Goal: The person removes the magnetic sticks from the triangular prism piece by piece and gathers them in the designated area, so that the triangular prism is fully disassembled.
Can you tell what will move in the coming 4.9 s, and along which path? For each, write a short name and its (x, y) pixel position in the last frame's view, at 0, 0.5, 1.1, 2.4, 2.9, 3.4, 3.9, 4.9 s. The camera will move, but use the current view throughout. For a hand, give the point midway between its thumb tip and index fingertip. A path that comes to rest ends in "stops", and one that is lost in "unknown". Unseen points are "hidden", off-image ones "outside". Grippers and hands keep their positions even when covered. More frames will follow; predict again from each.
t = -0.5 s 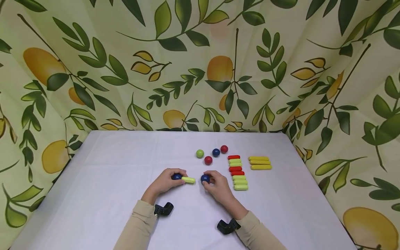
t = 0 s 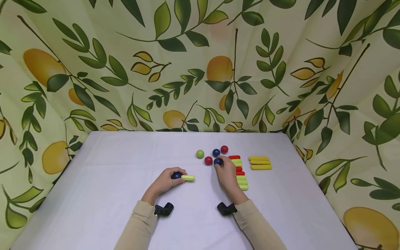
short lime green magnetic stick: (188, 178) (188, 178) (188, 178) (201, 172) (234, 185) (241, 192) stops
blue magnetic ball: (177, 176) (177, 176) (177, 176) (179, 175) (179, 176) (179, 175) (179, 175) (189, 152)
left hand: (187, 179) (187, 179) (188, 178) (187, 178) (188, 178) (188, 177) (188, 177) (195, 153)
right hand: (219, 161) (220, 159) (199, 172) (207, 173) (240, 187) (248, 195) (250, 191) (207, 199)

